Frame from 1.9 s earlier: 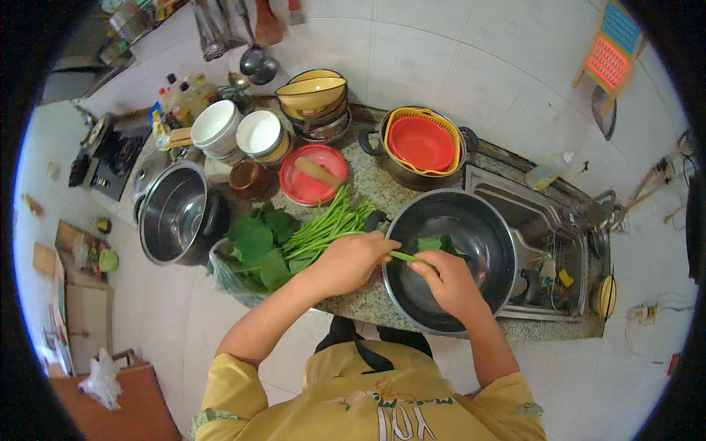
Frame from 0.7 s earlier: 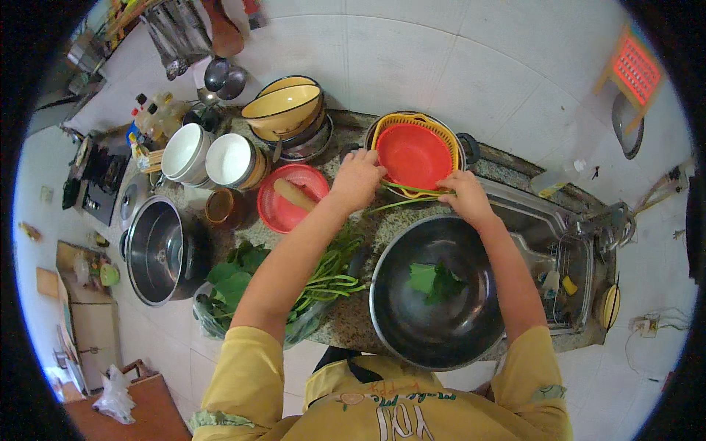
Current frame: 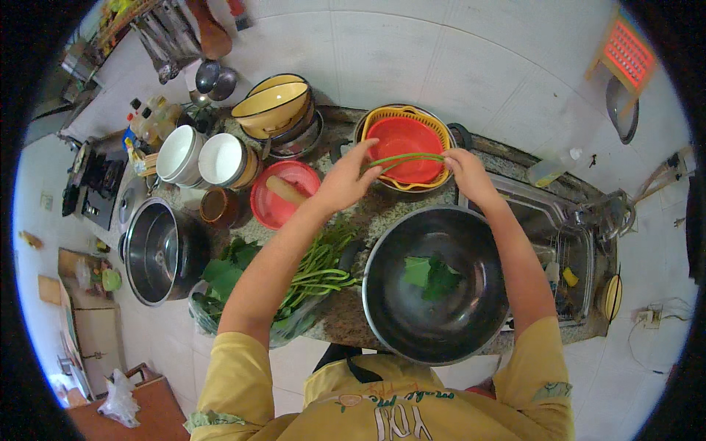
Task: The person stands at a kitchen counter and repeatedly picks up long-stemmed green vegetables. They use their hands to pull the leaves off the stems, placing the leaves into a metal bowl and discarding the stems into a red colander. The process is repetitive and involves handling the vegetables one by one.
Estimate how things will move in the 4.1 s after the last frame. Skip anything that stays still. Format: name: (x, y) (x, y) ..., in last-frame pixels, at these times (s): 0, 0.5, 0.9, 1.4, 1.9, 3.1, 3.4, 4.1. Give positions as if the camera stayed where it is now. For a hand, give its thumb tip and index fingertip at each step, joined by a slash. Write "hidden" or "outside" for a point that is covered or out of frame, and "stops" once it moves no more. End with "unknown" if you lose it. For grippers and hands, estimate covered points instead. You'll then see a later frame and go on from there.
long bare green stem: (408, 157) (402, 164) (397, 164) (419, 169) stops
long green vegetable stem: hidden hidden hidden hidden (285, 287) (454, 312) (480, 312) (486, 322)
large green leaf: hidden hidden hidden hidden hidden (334, 342) (375, 321) (382, 319)
left hand: (377, 172)/(375, 143) (352, 168)/(364, 155) (361, 165)/(368, 142) (255, 283)/(255, 269) (259, 298)/(252, 284) (326, 360)/(344, 316) (353, 350)/(359, 300) (358, 340)/(370, 320)
right hand: (447, 161)/(444, 156) (433, 175)/(431, 168) (429, 179)/(432, 162) (389, 220)/(389, 206) (320, 287)/(320, 277) (573, 274)/(559, 259) (592, 281)/(582, 266) (541, 321)/(515, 256)

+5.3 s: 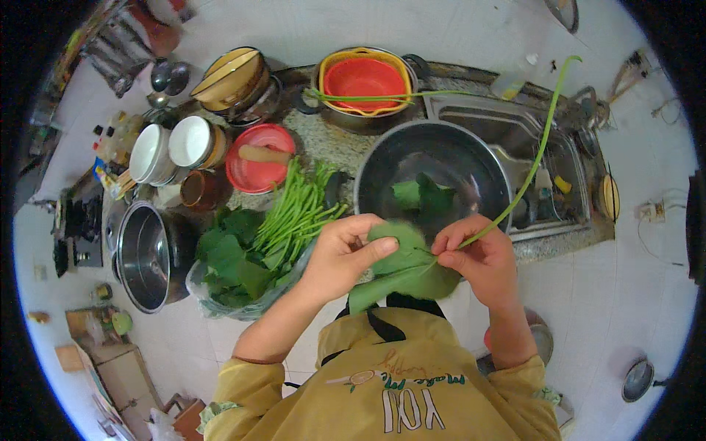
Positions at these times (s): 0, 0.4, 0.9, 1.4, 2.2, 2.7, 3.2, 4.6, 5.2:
long green vegetable stem: (535, 171) (564, 180) (613, 158) (608, 204) (591, 203) (595, 203) (592, 196) (594, 202) (594, 194)
large green leaf: (404, 267) (469, 247) (542, 221) (566, 205) (550, 234) (547, 238) (541, 239) (550, 214) (563, 221)
left hand: (393, 242)/(397, 240) (463, 225)/(466, 217) (498, 176)/(499, 169) (547, 225)/(550, 192) (559, 257)/(565, 213) (539, 196)/(544, 206) (536, 203)/(534, 204) (548, 138)/(539, 143) (573, 222)/(585, 196)
right hand: (441, 258)/(453, 246) (501, 244)/(510, 234) (559, 220)/(565, 215) (581, 212)/(593, 204) (564, 210)/(569, 203) (570, 207)/(569, 206) (564, 209)/(562, 202) (577, 202)/(576, 201) (574, 196)/(568, 193)

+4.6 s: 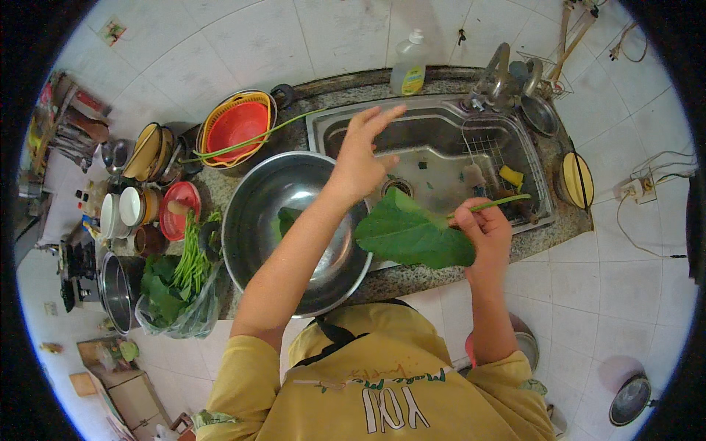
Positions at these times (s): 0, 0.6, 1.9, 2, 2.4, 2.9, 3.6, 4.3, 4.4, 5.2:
long green vegetable stem: (494, 203) (483, 193) (483, 191) (478, 193) (469, 185) (459, 181) (435, 184) (428, 186) stops
large green leaf: (410, 234) (423, 244) (402, 221) (394, 230) (412, 241) (404, 247) (382, 270) (375, 273) (375, 273) (365, 275)
left hand: (398, 133)/(392, 143) (430, 245)/(450, 204) (390, 159)/(389, 171) (359, 148)/(367, 142) (415, 229)/(424, 199) (404, 222)/(398, 214) (392, 240)/(385, 205) (380, 230)/(376, 215) (383, 235)/(377, 218) (372, 238)/(372, 214)
right hand: (459, 210)/(461, 207) (451, 202)/(449, 198) (442, 208)/(444, 206) (442, 209)/(443, 207) (436, 202)/(437, 200) (423, 199)/(427, 196) (400, 206)/(405, 204) (395, 207)/(399, 205) (395, 207)/(399, 205) (387, 209)/(390, 207)

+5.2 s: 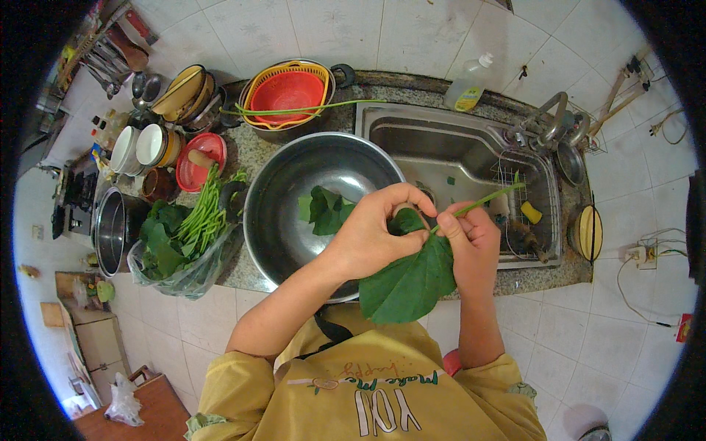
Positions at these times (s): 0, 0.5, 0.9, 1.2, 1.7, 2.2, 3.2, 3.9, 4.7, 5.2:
long green vegetable stem: (483, 201) (484, 200) (483, 200) (492, 198) (499, 194) (461, 193) (452, 197) (475, 167) (390, 201) (395, 216)
large green leaf: (406, 273) (411, 262) (413, 263) (415, 251) (432, 235) (413, 247) (360, 254) (318, 233) hidden hidden
left hand: (423, 239)/(428, 216) (395, 228)/(416, 189) (416, 229)/(414, 221) (339, 183)/(341, 178) (411, 277)/(410, 269) (401, 231)/(392, 202) (370, 239)/(374, 233) (305, 208)/(307, 199) (343, 212)/(345, 198) (350, 218)/(352, 206)
right hand: (442, 215)/(443, 214) (447, 212)/(448, 212) (442, 215)/(444, 213) (453, 206)/(457, 206) (467, 200)/(469, 198) (418, 209)/(423, 205) (505, 179)/(488, 170) (482, 191)/(459, 182) (423, 225)/(407, 227) (409, 230)/(406, 210)

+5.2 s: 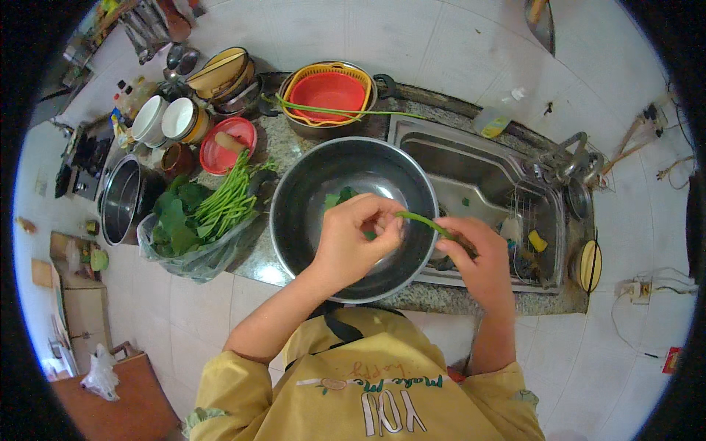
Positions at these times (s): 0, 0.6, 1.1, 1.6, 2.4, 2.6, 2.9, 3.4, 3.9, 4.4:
long green vegetable stem: (435, 226) (444, 234) (447, 252) (500, 221) (498, 226) (497, 216) (521, 253) (505, 249) (502, 244) (514, 237)
left hand: (393, 221)/(396, 211) (416, 240)/(421, 231) (431, 247)/(441, 248) (422, 227)/(433, 218) (483, 225)/(490, 215) (482, 214)/(485, 203) (470, 229)/(485, 214) (467, 250)/(468, 242) (476, 201)/(487, 187) (474, 226)/(472, 219)
right hand: (444, 240)/(444, 222) (456, 241)/(457, 232) (454, 254)/(452, 245) (502, 233)/(491, 226) (497, 231)/(495, 224) (495, 225)/(497, 215) (494, 232)/(496, 225) (488, 246)/(487, 240) (499, 244)/(494, 233) (483, 233)/(486, 221)

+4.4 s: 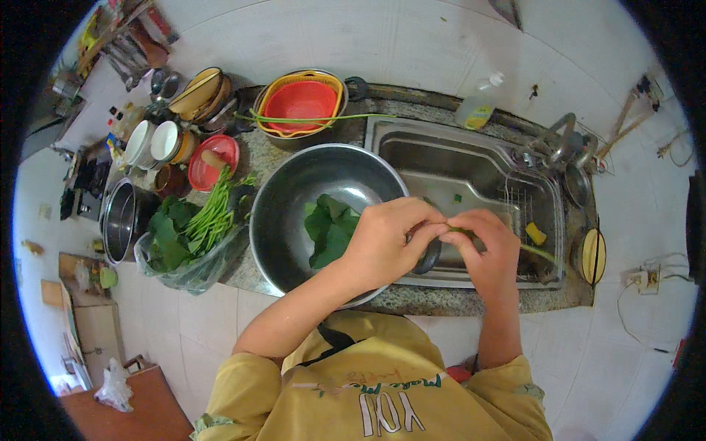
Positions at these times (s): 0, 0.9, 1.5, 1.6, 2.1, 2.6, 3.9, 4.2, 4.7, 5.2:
long green vegetable stem: (485, 236) (371, 204) (417, 225) (420, 233) (441, 234) (462, 225) (456, 214) (461, 213) (476, 199) (452, 220)
left hand: (438, 228)/(435, 220) (340, 208)/(348, 205) (390, 238)/(400, 220) (398, 241)/(406, 226) (428, 229)/(437, 234) (423, 186)/(428, 186) (436, 218)/(447, 218) (440, 225)/(447, 220) (454, 215)/(458, 209) (418, 172)/(427, 182)
right hand: (451, 233)/(453, 220) (400, 211)/(396, 199) (433, 231)/(427, 219) (435, 235)/(430, 223) (447, 234)/(446, 226) (480, 233)/(475, 228) (454, 214)/(456, 206) (473, 206)/(462, 201) (511, 193)/(504, 188) (464, 232)/(472, 226)

